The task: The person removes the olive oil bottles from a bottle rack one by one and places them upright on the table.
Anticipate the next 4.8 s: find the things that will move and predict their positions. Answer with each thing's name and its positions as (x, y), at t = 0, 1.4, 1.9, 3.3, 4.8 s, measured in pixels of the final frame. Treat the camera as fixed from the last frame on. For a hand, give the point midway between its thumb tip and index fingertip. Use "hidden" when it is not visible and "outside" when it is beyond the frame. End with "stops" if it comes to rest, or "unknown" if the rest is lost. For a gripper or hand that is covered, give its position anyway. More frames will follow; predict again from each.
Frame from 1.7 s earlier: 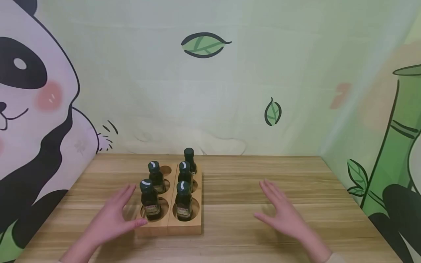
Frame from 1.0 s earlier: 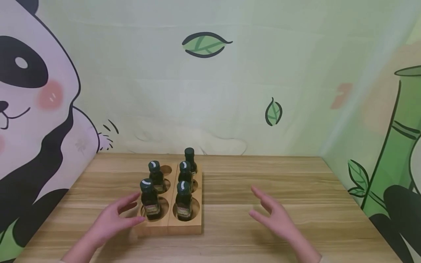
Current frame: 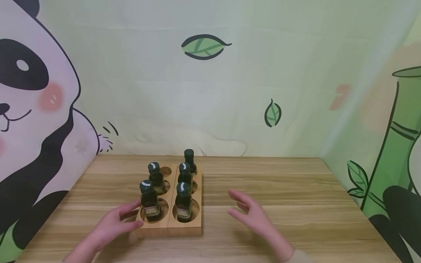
small dark olive oil bottle with tan label: (184, 202) (184, 202) (184, 202) (185, 202) (229, 177)
right hand: (225, 194) (192, 189) (184, 188) (183, 186) (226, 164)

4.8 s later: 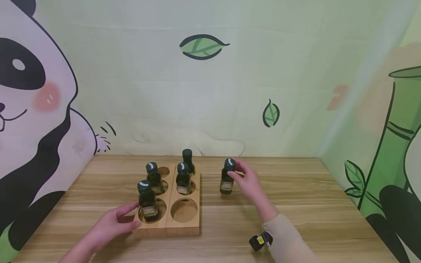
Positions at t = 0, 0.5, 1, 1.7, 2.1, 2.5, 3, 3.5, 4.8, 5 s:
right hand: (225, 164) (226, 162) (226, 163) (227, 162) (230, 166) (233, 168) (230, 170) (218, 176) (187, 168) (185, 167)

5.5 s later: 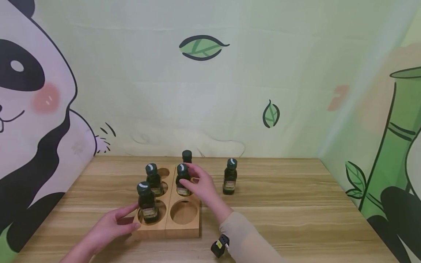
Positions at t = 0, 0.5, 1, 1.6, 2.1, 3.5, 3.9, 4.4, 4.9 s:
small dark olive oil bottle with tan label: (183, 180) (183, 180) (184, 181) (187, 178) (194, 173) (228, 186) (238, 185) (245, 182) (249, 179)
right hand: (182, 168) (182, 169) (183, 170) (187, 164) (193, 161) (226, 172) (235, 172) (242, 168) (246, 165)

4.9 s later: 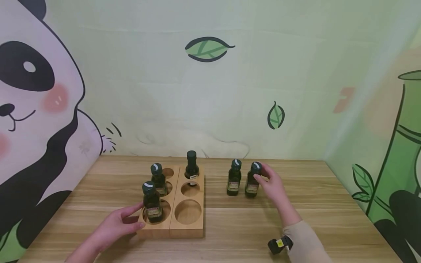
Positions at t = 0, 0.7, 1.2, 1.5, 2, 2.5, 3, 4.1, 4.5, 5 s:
right hand: (250, 166) (249, 164) (250, 164) (250, 165) (253, 167) (255, 172) (251, 176) (215, 180) (207, 176) (200, 167)

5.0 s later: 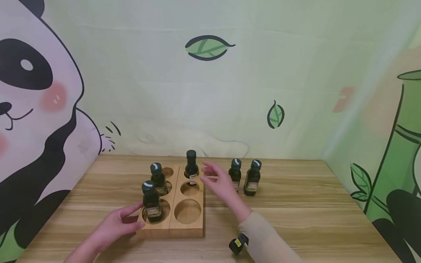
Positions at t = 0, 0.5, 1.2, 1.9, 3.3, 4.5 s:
round dark olive oil bottle with white label: (191, 169) (191, 169) (191, 169) (191, 168) (195, 159) (212, 176)
right hand: (200, 167) (197, 159) (194, 153) (189, 153) (194, 144) (210, 158)

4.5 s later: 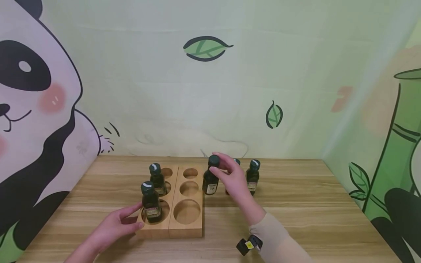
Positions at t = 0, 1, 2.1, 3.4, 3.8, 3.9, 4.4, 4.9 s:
round dark olive oil bottle with white label: (211, 176) (246, 188) (272, 182) stops
right hand: (209, 158) (242, 170) (269, 164) (266, 162) (266, 162) (266, 162) (268, 165) (271, 169)

